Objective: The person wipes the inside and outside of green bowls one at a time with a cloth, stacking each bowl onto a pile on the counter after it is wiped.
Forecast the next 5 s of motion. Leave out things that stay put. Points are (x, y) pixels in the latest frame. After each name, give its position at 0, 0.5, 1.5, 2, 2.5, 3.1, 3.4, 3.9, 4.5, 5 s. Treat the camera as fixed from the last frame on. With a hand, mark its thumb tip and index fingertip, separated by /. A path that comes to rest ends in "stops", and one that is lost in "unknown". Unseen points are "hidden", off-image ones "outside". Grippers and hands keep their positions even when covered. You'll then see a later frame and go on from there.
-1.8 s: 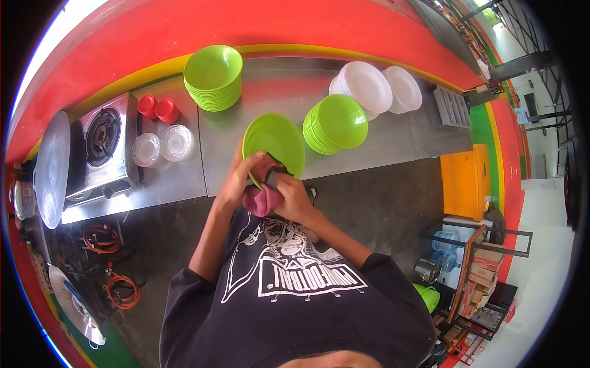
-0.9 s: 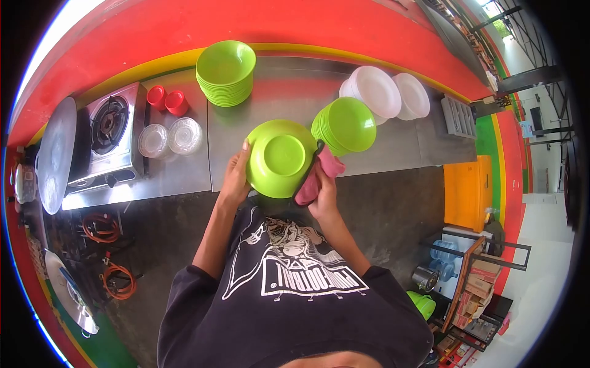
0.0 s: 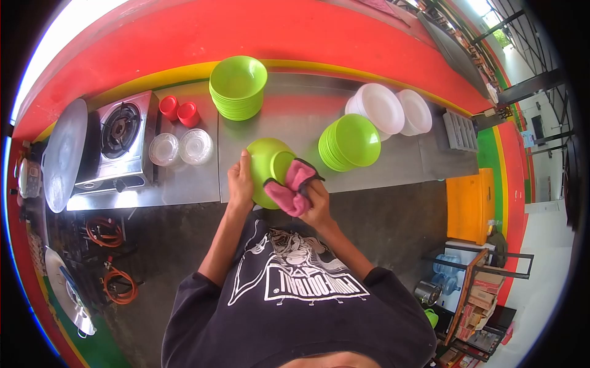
pink cloth with dark trim: (292, 188) (284, 162) (299, 159) (370, 173) (391, 171) (391, 150) (389, 154) (375, 154) (362, 153) (345, 136)
green plastic bowl: (268, 169) (274, 200) (275, 167) (329, 169) (359, 155) (364, 140) (364, 138) (353, 143) (346, 126) (334, 104)
stack of green bowls: (348, 144) (348, 144) (348, 144) (348, 144) (348, 144) (348, 144) (348, 144) (349, 147) (340, 131) (327, 109)
left hand: (245, 150)/(263, 158) (265, 160)/(272, 174) (267, 149)/(267, 170) (314, 149)/(317, 138) (345, 134)/(346, 131) (349, 122)/(347, 117) (347, 121)/(345, 116) (335, 130)/(340, 130) (335, 124)/(334, 118) (319, 100)/(318, 96)
right hand: (292, 196)/(296, 179) (275, 181)/(278, 164) (296, 154)/(295, 141) (364, 174)/(360, 160) (385, 167)/(392, 166) (387, 147)/(392, 146) (388, 148)/(388, 148) (377, 146)/(360, 149) (367, 133)/(352, 134) (355, 118)/(342, 121)

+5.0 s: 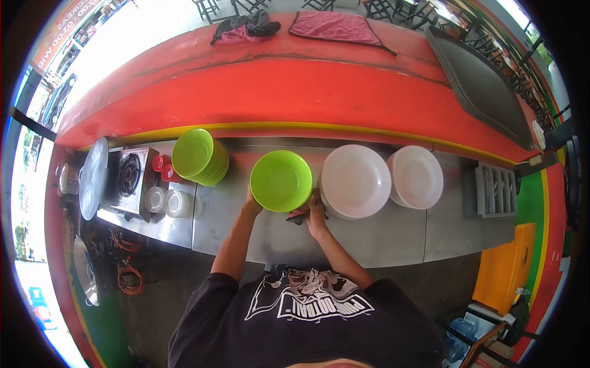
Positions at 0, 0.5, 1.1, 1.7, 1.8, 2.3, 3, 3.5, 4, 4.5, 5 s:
pink cloth with dark trim: (301, 214) (294, 206) (283, 227) (238, 244) (239, 249) (228, 249) (192, 224) (203, 228) (187, 244) (201, 244) (189, 243)
green plastic bowl: (281, 180) (283, 168) stops
stack of green bowls: (281, 183) (284, 171) stops
green plastic bowl: (193, 153) (193, 153) (193, 153) (196, 152) (193, 152) (166, 153) (184, 226) (192, 236) (191, 243) (189, 243) (184, 240)
left hand: (265, 176)/(272, 168) (262, 161)/(273, 156) (203, 200)/(212, 202) (186, 159)/(178, 150) (182, 158)/(173, 149) (157, 151)/(159, 140) (167, 208)/(182, 205) (177, 216)/(192, 213) (181, 223)/(195, 223) (178, 224)/(189, 219) (172, 219)/(185, 220)
right hand: (312, 195)/(306, 193) (310, 186)/(302, 183) (291, 215)/(289, 213) (241, 238)/(246, 233) (242, 244)/(247, 239) (243, 252)/(236, 239) (191, 240)/(195, 228) (201, 241)/(202, 231) (179, 254)/(181, 248) (193, 259)/(197, 250) (191, 261)/(189, 251)

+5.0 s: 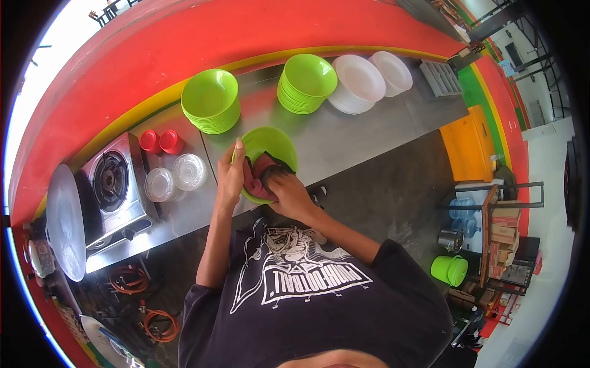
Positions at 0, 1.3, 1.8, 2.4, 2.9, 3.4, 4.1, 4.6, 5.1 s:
pink cloth with dark trim: (261, 175) (273, 172) (275, 172) (278, 168) (279, 168) (318, 179) (292, 162) (298, 161) (273, 143)
green plastic bowl: (265, 163) (283, 172) (286, 163) (279, 161) (278, 164) (285, 172) (283, 193) (267, 168) (280, 175)
left hand: (242, 144)/(248, 146) (272, 159)/(271, 150) (269, 149)/(273, 143) (270, 145)/(269, 140) (265, 141)/(268, 141) (251, 149)/(272, 152) (268, 156)/(280, 168) (232, 153)/(250, 149) (254, 149)/(270, 153)
right hand: (269, 198)/(267, 182) (265, 211)/(272, 186) (271, 205)/(277, 188) (277, 198)/(281, 176) (274, 200)/(280, 176) (295, 194)/(294, 176) (298, 169)/(297, 159) (296, 177)/(300, 159) (280, 148)/(272, 139)

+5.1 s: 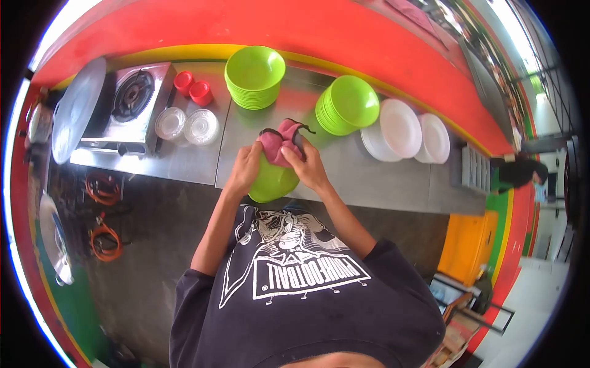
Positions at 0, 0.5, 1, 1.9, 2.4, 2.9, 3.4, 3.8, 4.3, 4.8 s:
pink cloth with dark trim: (281, 143) (307, 172) (327, 164) (332, 147) (331, 153) (334, 150) (339, 150) (333, 167) (328, 173) (345, 171)
green plastic bowl: (272, 175) (268, 162) (311, 194) (296, 169) (301, 176) (310, 182) (311, 181) (312, 193) (298, 159) (308, 180)
left hand: (261, 139)/(275, 150) (251, 173)/(267, 163) (309, 175)/(318, 192) (284, 183)/(300, 178) (283, 183)/(300, 178) (297, 174)/(312, 172) (302, 170)/(314, 167) (311, 168)/(319, 169) (287, 166)/(300, 161) (294, 179)/(306, 196)
right hand: (284, 150)/(283, 139) (308, 192)/(306, 172) (331, 166)/(326, 164) (337, 144)/(325, 145) (335, 149)/(326, 153) (339, 149)/(333, 150) (345, 150)/(338, 150) (336, 177)/(330, 157) (328, 199)/(329, 182) (346, 155)/(327, 162)

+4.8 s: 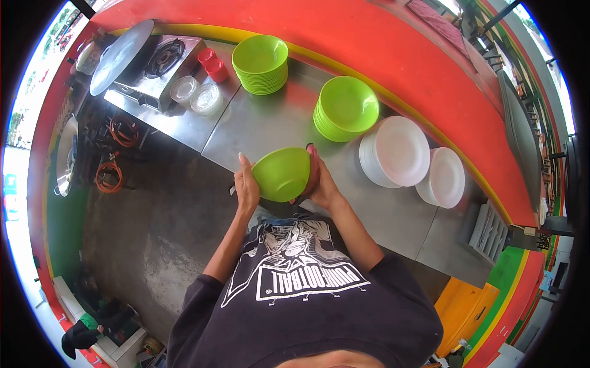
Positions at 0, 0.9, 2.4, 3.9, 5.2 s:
pink cloth with dark trim: (313, 172) (304, 150) (325, 152) (262, 134) (305, 164)
green plastic bowl: (281, 174) (280, 143) (290, 130) stops
green plastic bowl: (260, 55) (260, 55) (249, 42) (269, 115) (321, 150)
left hand: (244, 156)/(256, 180) (261, 143)/(258, 142) (234, 42)/(233, 34) (246, 94)/(256, 102) (309, 148)/(305, 124)
right hand: (317, 154)/(297, 157) (299, 150)/(307, 142) (317, 150)/(333, 146) (249, 164)/(249, 139) (295, 188)/(297, 172)

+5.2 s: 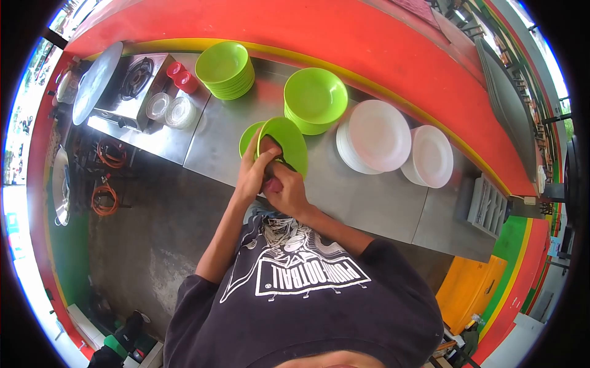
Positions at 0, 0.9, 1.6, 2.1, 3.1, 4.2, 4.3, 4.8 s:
pink cloth with dark trim: (271, 166) (261, 173) (265, 179) (257, 182) (277, 168) (276, 179) (272, 183) (268, 183)
green plastic bowl: (282, 150) (269, 158) (262, 163) (245, 179) (259, 202) (261, 200) (258, 205) (249, 203)
left hand: (271, 149)/(266, 126) (250, 151)/(257, 137) (242, 161)/(252, 149) (223, 171)/(234, 156) (224, 173)/(242, 190) (234, 162)/(251, 179) (236, 164)/(251, 181) (221, 184)/(240, 186)
right hand: (265, 191)/(264, 174) (259, 200)/(258, 188) (262, 206)/(261, 192) (255, 205)/(255, 188) (271, 189)/(267, 178) (275, 191)/(277, 171) (267, 200)/(265, 170) (264, 197)/(263, 176)

